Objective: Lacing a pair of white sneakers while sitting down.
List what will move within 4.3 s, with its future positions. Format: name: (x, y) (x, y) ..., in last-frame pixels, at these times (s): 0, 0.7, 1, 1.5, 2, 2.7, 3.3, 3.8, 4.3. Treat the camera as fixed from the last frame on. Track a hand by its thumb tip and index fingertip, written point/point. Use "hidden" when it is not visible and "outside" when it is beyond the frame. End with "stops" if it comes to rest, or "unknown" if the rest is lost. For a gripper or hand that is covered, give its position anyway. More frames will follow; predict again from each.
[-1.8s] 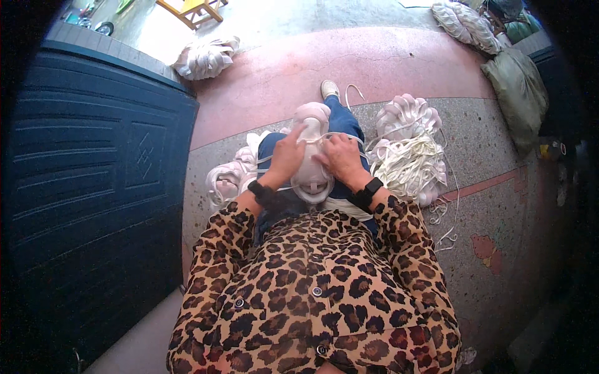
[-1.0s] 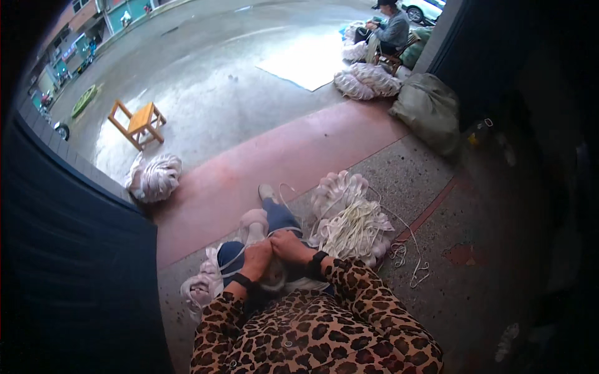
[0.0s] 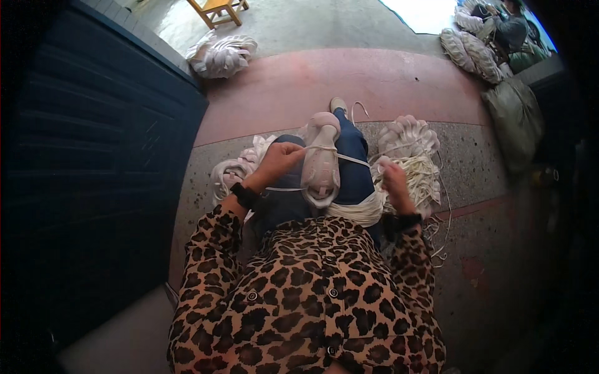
white shoelace: (326, 150) (335, 165) (314, 151) (318, 144) (338, 153) (320, 153) (346, 180) (332, 156) (328, 155)
left hand: (298, 160)/(296, 166) (326, 143)/(323, 142) (305, 161)/(306, 164) (315, 155)/(313, 155) (320, 151)/(315, 149) (315, 159)/(316, 153) (339, 190)/(347, 186) (327, 154)/(328, 156) (328, 161)/(327, 163)
right hand: (384, 167)/(380, 165) (367, 174)/(364, 179) (321, 157)/(326, 153) (327, 148)/(334, 149) (344, 148)/(341, 155) (319, 163)/(322, 165) (357, 182)/(355, 193) (342, 155)/(331, 155) (332, 159)/(325, 155)

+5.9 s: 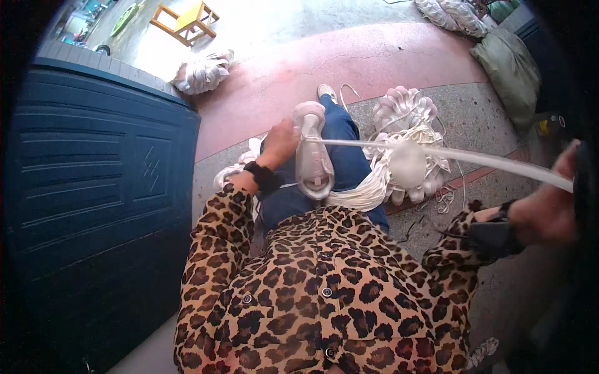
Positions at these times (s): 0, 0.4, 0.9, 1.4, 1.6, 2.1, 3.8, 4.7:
white shoelace: hidden hidden (420, 159) (407, 152) (354, 158) (313, 140) (336, 115) (298, 138)
left hand: (293, 131)/(290, 128) (308, 126)/(313, 115) (317, 128)/(324, 122) (322, 130)/(328, 125) (297, 118)/(300, 114) (300, 146)/(301, 142) (297, 122)/(293, 125) (132, 132)/(136, 132)

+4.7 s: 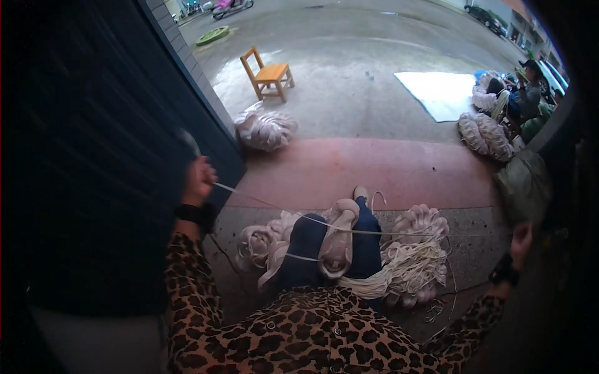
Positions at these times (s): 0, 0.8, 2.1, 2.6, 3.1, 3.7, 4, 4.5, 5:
white shoelace: (339, 229) (340, 227) (340, 228) (342, 230) (354, 229) (350, 219) (350, 216) (345, 220) (340, 224)
left hand: (201, 156)/(205, 159) (325, 230)/(325, 229) (332, 236)/(327, 234) (331, 228)/(330, 227) (356, 225)/(359, 217) (352, 212)/(350, 205) (353, 214)/(353, 208) (346, 218)/(346, 214) (331, 222)/(328, 221)
right hand: (526, 224)/(524, 220) (352, 238)/(352, 237) (345, 240)/(350, 241) (350, 243)/(351, 240) (347, 244)/(349, 239) (346, 240)/(346, 239) (351, 228)/(351, 228) unknown

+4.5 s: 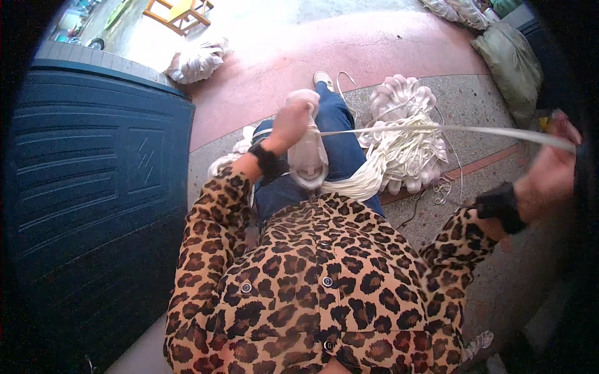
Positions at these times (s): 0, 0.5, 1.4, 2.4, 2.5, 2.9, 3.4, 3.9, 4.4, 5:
white shoelace: (309, 119) (306, 124) (355, 125) (302, 134) (303, 136) (306, 132) (303, 132) (304, 130) (307, 125) (310, 123)
left hand: (309, 115)/(308, 111) (293, 126)/(290, 125) (321, 132)/(324, 123) (128, 112)/(132, 110) (149, 117)/(153, 114) (288, 145)/(288, 145) (283, 142)/(282, 143) (292, 142)/(288, 141) (293, 140)/(291, 136) (303, 120)/(299, 119)

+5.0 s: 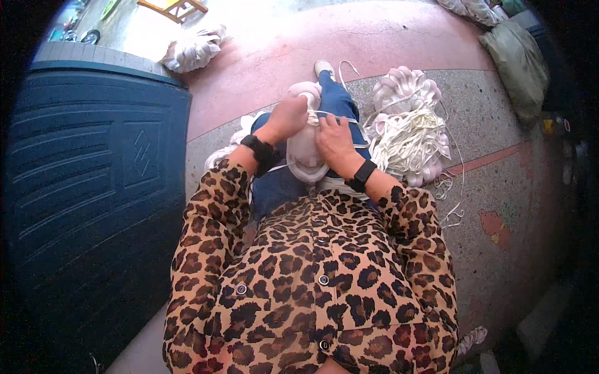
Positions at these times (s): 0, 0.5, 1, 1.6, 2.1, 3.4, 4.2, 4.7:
white shoelace: (314, 118) (351, 121) (313, 121) (312, 119) (347, 127) (335, 132) (359, 136) (359, 137)
left hand: (307, 114)/(303, 113) (318, 121)/(315, 116) (290, 124)/(292, 118) (286, 122)/(291, 119) (296, 117)/(296, 116) (299, 108)/(293, 111) (299, 126)/(300, 124) (307, 138)/(306, 137)
right hand: (322, 138)/(324, 137) (481, 91)/(482, 88) (349, 100)/(348, 105) (299, 133)/(301, 133) (478, 139)/(474, 136) (434, 130)/(431, 140) (519, 168)/(513, 173) (519, 152)/(514, 153)

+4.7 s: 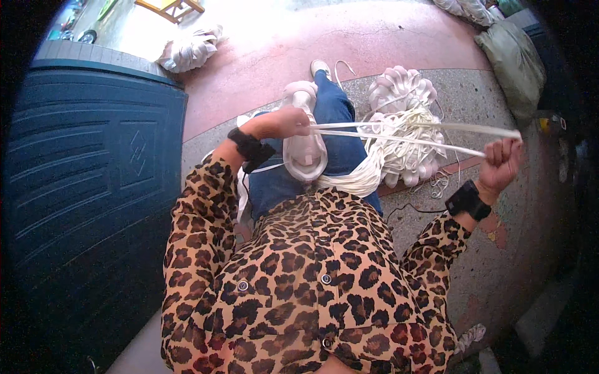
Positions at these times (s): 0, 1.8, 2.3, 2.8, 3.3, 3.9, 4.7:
white shoelace: (360, 130) (311, 123) (310, 122) (313, 120) (322, 119) (308, 122) (308, 125)
left hand: (307, 133)/(306, 132) (304, 133)/(302, 134) (306, 131)/(306, 121) (300, 126)/(304, 112) (313, 133)/(313, 127) (299, 130)/(298, 127) (295, 145)/(295, 140)
right hand: (517, 142)/(512, 143) (319, 140)/(320, 123) (324, 141)/(320, 117) (328, 124)/(328, 107) (345, 98)/(340, 93) (322, 133)/(316, 126) (322, 130)/(323, 131)

